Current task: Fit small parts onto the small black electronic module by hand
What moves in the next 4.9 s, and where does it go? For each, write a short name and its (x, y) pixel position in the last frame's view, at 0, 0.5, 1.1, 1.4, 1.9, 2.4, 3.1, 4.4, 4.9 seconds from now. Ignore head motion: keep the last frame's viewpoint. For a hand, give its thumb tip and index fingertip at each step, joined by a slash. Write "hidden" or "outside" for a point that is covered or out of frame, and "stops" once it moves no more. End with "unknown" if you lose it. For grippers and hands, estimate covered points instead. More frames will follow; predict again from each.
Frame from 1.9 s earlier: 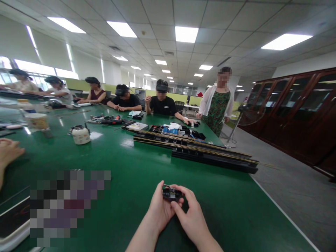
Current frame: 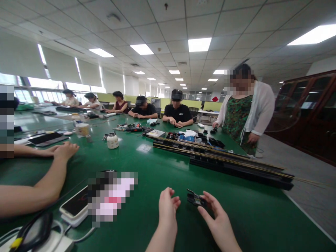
small black electronic module: (196, 200) (190, 206) (191, 209) (192, 211) (193, 211) (193, 209) stops
small silver metal clip part: (197, 200) (192, 206) (194, 209) (195, 211) (196, 213) (197, 210) (210, 204) (197, 212) (196, 209)
left hand: (169, 189)/(174, 189) (178, 190)/(198, 201) (184, 191)/(196, 201) (186, 192)/(199, 201) (189, 192)/(199, 199) (189, 192)/(198, 197) (186, 191)/(196, 199) (189, 196)/(195, 202) (189, 195)/(198, 201)
right hand: (200, 206)/(203, 193) (195, 212)/(196, 197) (198, 217)/(195, 204) (201, 222)/(198, 209) (200, 220)/(197, 209) (199, 218)/(197, 210) (212, 208)/(211, 201) (199, 217)/(195, 211) (202, 218)/(197, 204)

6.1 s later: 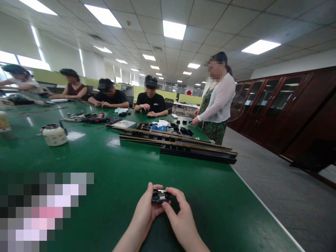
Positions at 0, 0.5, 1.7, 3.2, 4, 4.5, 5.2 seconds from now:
small silver metal clip part: (162, 197) (167, 190) (168, 193) (184, 184) (167, 194) stops
left hand: (155, 183)/(162, 187) (162, 196)/(163, 183) (166, 200)/(163, 188) (165, 201)/(161, 188) (166, 202)/(162, 190) (165, 200)/(163, 188) (165, 199)/(162, 187)
right hand: (166, 204)/(165, 191) (171, 197)/(172, 185) (169, 198)/(166, 192) (183, 187)/(185, 181) (168, 198)/(166, 194) stops

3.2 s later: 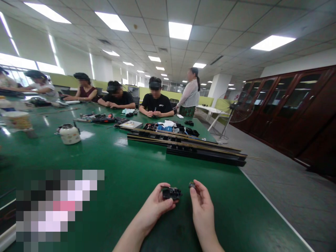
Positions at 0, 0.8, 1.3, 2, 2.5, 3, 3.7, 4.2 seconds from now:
small silver metal clip part: (192, 185) (175, 193) stops
right hand: (192, 188)/(193, 182) (176, 198)/(175, 193) (177, 196)/(176, 192) (177, 196)/(175, 192) (176, 197)/(174, 193) (176, 198)/(174, 193) (178, 195)/(177, 188) (178, 196)/(176, 191)

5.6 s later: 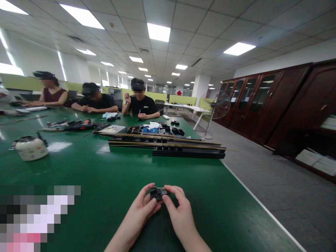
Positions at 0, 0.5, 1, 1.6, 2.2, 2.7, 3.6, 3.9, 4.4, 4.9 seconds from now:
small black electronic module: (158, 194) (156, 195) (158, 193) (154, 200) (153, 202) stops
small silver metal clip part: (164, 192) (159, 194) (159, 193) (156, 199) (155, 201) (155, 200) (154, 198) (157, 202) (155, 204) (168, 189)
left hand: (158, 198)/(154, 185) (157, 196)/(154, 185) (144, 185)/(154, 183) (147, 189)/(155, 183) (148, 191)/(159, 186) (147, 193)/(153, 188) (146, 190)/(158, 189) (148, 190)/(155, 193) (145, 189)/(153, 194) (145, 190)/(153, 193)
right hand: (165, 196)/(163, 189) (163, 200)/(160, 190) (164, 199)/(164, 185) (161, 204)/(159, 189) (160, 206)/(160, 189) (160, 206)/(160, 189) (159, 206)/(156, 193) (158, 208)/(154, 201) (157, 208)/(153, 201) (169, 193)/(167, 185)

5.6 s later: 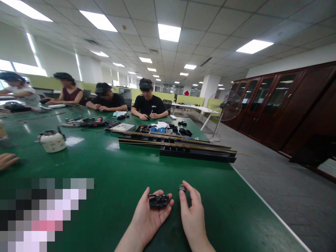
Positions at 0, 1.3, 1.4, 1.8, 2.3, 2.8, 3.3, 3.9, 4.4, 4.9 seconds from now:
small silver metal clip part: (182, 188) (162, 203) (161, 202) (162, 199) (159, 201) (161, 200) (159, 201) (161, 202) stops
right hand: (182, 192)/(182, 184) (165, 210)/(160, 200) (165, 211)/(160, 197) (167, 208)/(165, 193) (166, 206)/(163, 194) (166, 205)/(163, 194) (165, 208)/(162, 196) (165, 209)/(161, 199) stops

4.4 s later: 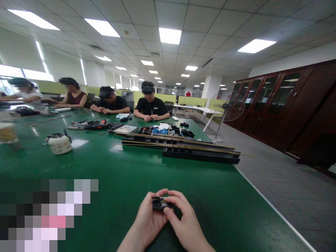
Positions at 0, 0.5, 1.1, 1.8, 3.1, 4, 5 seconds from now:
small silver metal clip part: (164, 203) (164, 204) (171, 197) (192, 185) (165, 201) stops
left hand: (160, 194)/(165, 191) (159, 191)/(166, 191) (158, 187)/(166, 189) (158, 187)/(166, 189) (159, 189)/(166, 191) (159, 187)/(170, 191) (160, 192)/(171, 186)
right hand: (167, 209)/(163, 202) (167, 210)/(163, 202) (172, 200)/(169, 194) (192, 189)/(194, 182) (169, 210)/(165, 196) (174, 202)/(174, 187) (172, 203)/(175, 189)

